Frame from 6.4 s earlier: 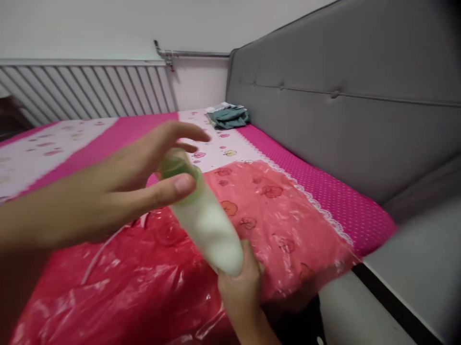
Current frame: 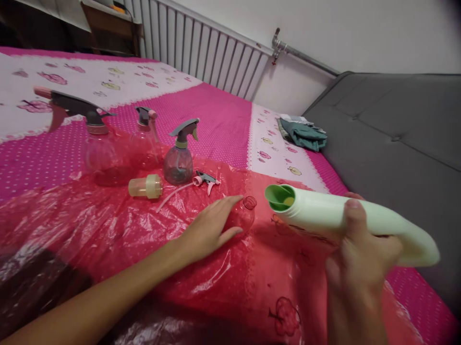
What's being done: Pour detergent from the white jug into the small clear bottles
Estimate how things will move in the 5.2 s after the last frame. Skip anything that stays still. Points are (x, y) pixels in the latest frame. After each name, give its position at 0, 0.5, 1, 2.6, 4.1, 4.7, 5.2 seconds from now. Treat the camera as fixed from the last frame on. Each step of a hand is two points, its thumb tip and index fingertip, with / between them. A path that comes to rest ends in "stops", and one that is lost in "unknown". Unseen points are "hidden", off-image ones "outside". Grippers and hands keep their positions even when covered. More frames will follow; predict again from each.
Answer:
white detergent jug: (349, 222) (358, 222) (354, 220) (359, 221) hidden (362, 220) (362, 220)
right hand: (353, 199)/(353, 199) (334, 200)/(346, 195) (334, 199)/(342, 194) (335, 200)/(347, 193) unknown

